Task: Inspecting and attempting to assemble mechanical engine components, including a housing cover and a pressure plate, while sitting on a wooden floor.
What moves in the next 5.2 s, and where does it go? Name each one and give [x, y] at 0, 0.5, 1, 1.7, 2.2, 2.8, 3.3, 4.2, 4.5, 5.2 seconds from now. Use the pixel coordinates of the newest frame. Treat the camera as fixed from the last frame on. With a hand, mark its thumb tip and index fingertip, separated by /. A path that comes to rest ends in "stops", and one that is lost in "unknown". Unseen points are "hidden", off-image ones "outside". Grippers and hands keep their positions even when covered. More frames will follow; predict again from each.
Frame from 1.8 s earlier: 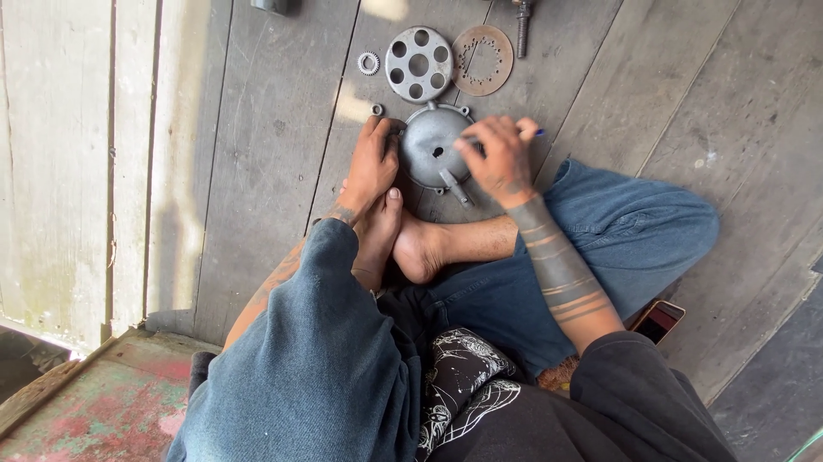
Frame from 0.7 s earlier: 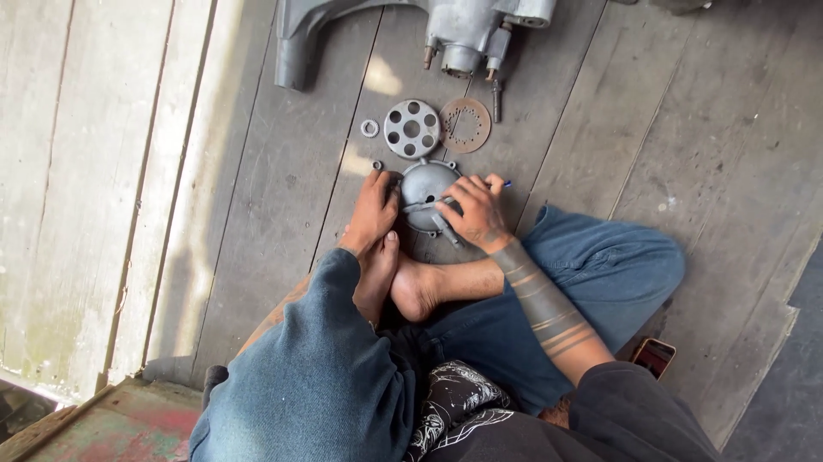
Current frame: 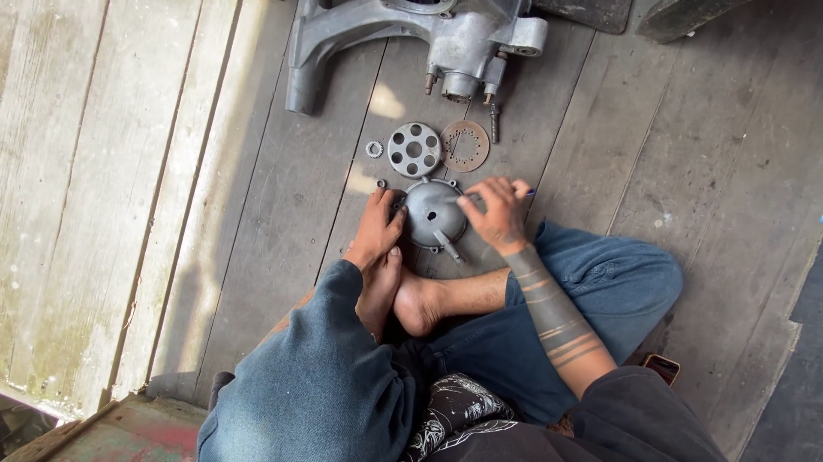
blue-handled toothbrush: [478, 196] [458, 210] [468, 201] [460, 203] [488, 181] [488, 173] [484, 166] [472, 177] [502, 153] [485, 155]
domed grey housing cover: [432, 213] [432, 212] [432, 212] [430, 212] [436, 189] [436, 175] stops
left hand: [406, 211]/[404, 196] [406, 211]/[404, 196] [405, 210]/[403, 195] [412, 225]/[403, 192] [429, 228]/[411, 168] [431, 212]/[411, 159] [424, 211]/[404, 163] stops
right hand: [458, 196]/[467, 195] [442, 215]/[449, 209] [448, 200]/[455, 196] [441, 207]/[450, 202] [471, 176]/[481, 176] [471, 169]/[480, 166] [463, 167]/[472, 163] [451, 180]/[460, 175] [487, 150]/[495, 148] [465, 151]/[474, 150]

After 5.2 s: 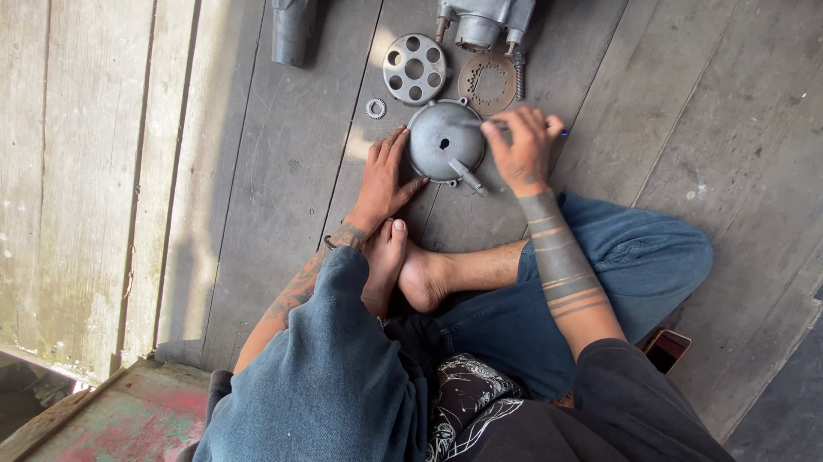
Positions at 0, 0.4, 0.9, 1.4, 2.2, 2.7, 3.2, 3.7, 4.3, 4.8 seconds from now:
blue-handled toothbrush: [504, 127] [489, 134] [508, 125] [510, 124] [484, 139] [489, 137] [501, 131] [504, 130] [476, 145] [473, 142]
left hand: [428, 182]/[408, 131] [429, 182]/[410, 133] [433, 179]/[410, 124] [426, 187]/[407, 137] [426, 187]/[408, 136] [426, 186]/[408, 134] [427, 184]/[408, 134] [415, 184]/[402, 129] [393, 110]/[396, 70] [387, 96]/[386, 65]
right hand: [481, 121]/[492, 120] [467, 132]/[475, 127] [483, 118]/[494, 114] [489, 120]/[501, 115] [460, 140]/[471, 136] [469, 135]/[480, 131] [480, 128]/[490, 125] [483, 127]/[493, 124] [457, 148]/[464, 144] [453, 143]/[462, 141]

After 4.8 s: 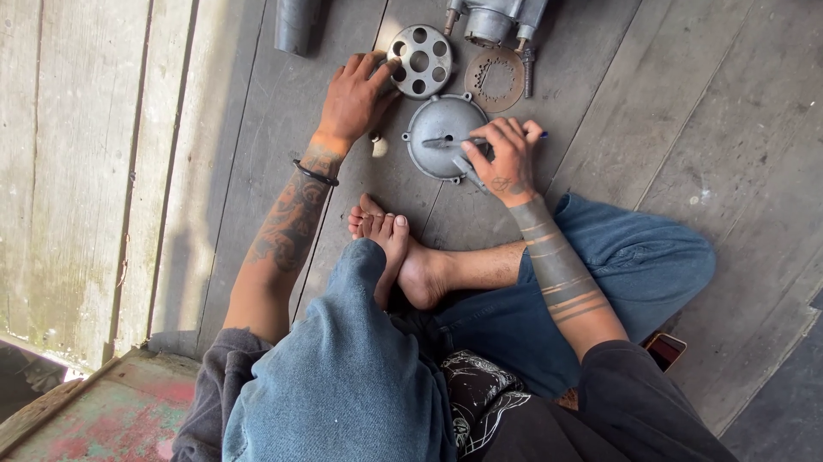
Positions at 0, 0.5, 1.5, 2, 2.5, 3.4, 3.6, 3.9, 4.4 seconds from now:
blue-handled toothbrush: [482, 141] [476, 139] [515, 129] [518, 120] [530, 121] [523, 112] stops
silver pressure plate with holes: [419, 60] [399, 57] [401, 51] stops
small hex nut: [374, 137] [374, 137] [374, 137] [374, 137] [386, 143] [396, 135] [392, 133] [400, 130] [437, 139]
dark threaded bolt: [529, 73] [529, 73] [529, 73] [529, 73] [529, 73] [525, 57] [526, 56] [536, 84] [487, 153]
left hand: [395, 90]/[397, 58] [359, 84]/[370, 43] [379, 153]/[377, 134] [382, 154]/[375, 144] [388, 156]/[381, 134] [397, 153]/[402, 126] [385, 148]/[395, 126] [392, 145]/[403, 123] [422, 156]/[431, 127]
right hand: [463, 142]/[471, 140] [462, 144]/[470, 141] [492, 126]/[501, 124] [502, 116]/[513, 114] [516, 119]/[524, 122] [518, 60]/[542, 42] [525, 61]/[538, 52] [539, 85]/[554, 64] [495, 177]/[520, 153]

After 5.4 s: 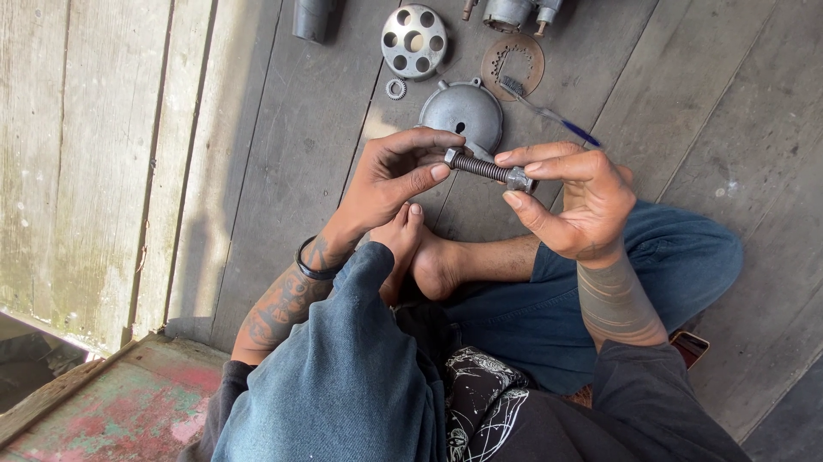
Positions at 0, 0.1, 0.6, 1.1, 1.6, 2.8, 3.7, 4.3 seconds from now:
small hex nut: [453, 158] [453, 159] [451, 160] [450, 161] [450, 162] [429, 143] [440, 155] [445, 158]
dark threaded bolt: [494, 171] [495, 171] [496, 170] [494, 167] [492, 169] [464, 144] [470, 156] [474, 158]
left hand: [445, 169]/[455, 138] [446, 171]/[457, 140] [449, 174]/[457, 141] [451, 176]/[454, 143] [453, 179]/[455, 146] [441, 158]/[438, 126] [449, 172]/[447, 143] [454, 175]/[455, 146]
right hand: [504, 190]/[529, 171] [508, 189]/[532, 169] [507, 185]/[533, 162] [503, 185]/[538, 157] [510, 171]/[540, 180] [489, 169]/[492, 130] [500, 161]/[480, 164] [501, 155]/[486, 174]

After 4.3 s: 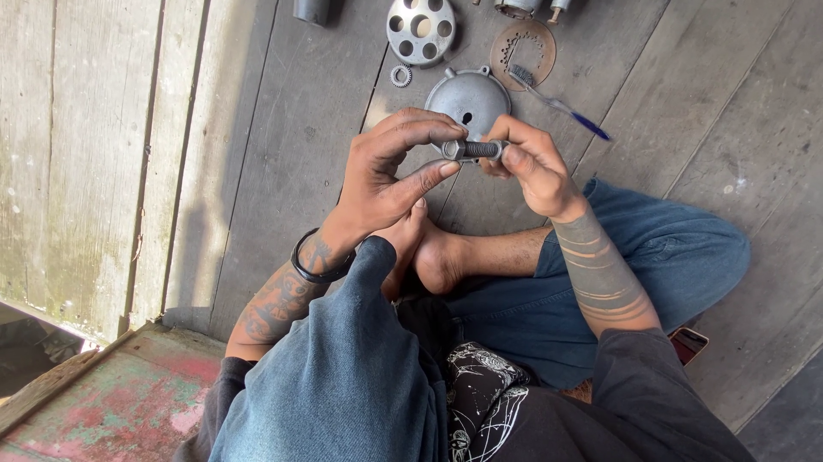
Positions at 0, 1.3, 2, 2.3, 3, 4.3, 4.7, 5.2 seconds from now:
blue-handled toothbrush: [557, 104] [557, 104] [557, 104] [557, 104] [575, 119] [549, 118] [539, 134] [540, 151]
domed grey housing cover: [468, 112] [468, 112] [468, 112] [468, 112] [477, 122] stops
small hex nut: [451, 150] [460, 154] [579, 43] [564, 53] [570, 56] stops
dark threaded bolt: [480, 150] [486, 154] [592, 59] [577, 67] [584, 68] stops
left hand: [460, 167]/[461, 138] [466, 172]/[469, 142] [445, 156]/[437, 113] [442, 175]/[438, 131] [455, 181]/[438, 133] [452, 181]/[441, 136] stops
right hand: [506, 147]/[490, 166] [532, 149]/[478, 160] [594, 75]/[599, 70] [580, 85]/[594, 64] [575, 155]/[578, 142] [539, 132]/[528, 118] [536, 143]/[526, 135] [542, 143]/[544, 142]

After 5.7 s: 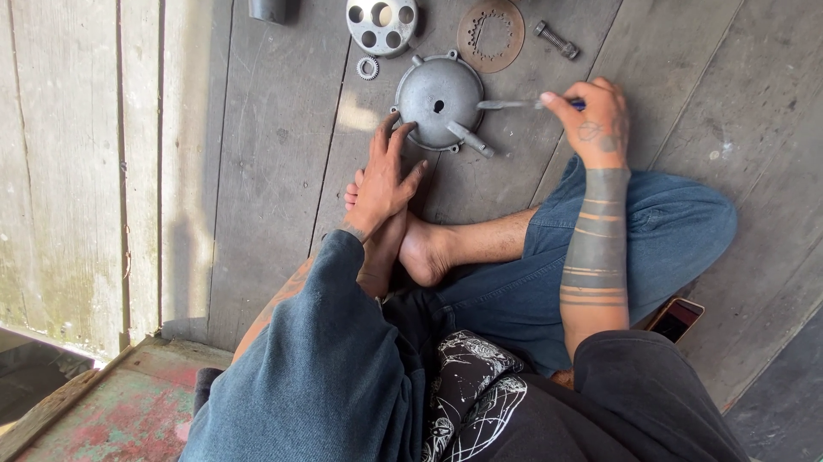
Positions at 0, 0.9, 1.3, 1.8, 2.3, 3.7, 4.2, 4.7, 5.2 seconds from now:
blue-handled toothbrush: [536, 104] [525, 137] [535, 136] [555, 132] [531, 115] [528, 123] [536, 115] [527, 120] [533, 109]
right hand: [544, 95]/[564, 108] [527, 132]/[549, 129] [540, 130]/[565, 128] [562, 127]/[587, 123] [535, 106]/[559, 110] [529, 114]/[551, 111] [537, 107]/[560, 101] [520, 115]/[544, 108] [539, 99]/[560, 103]

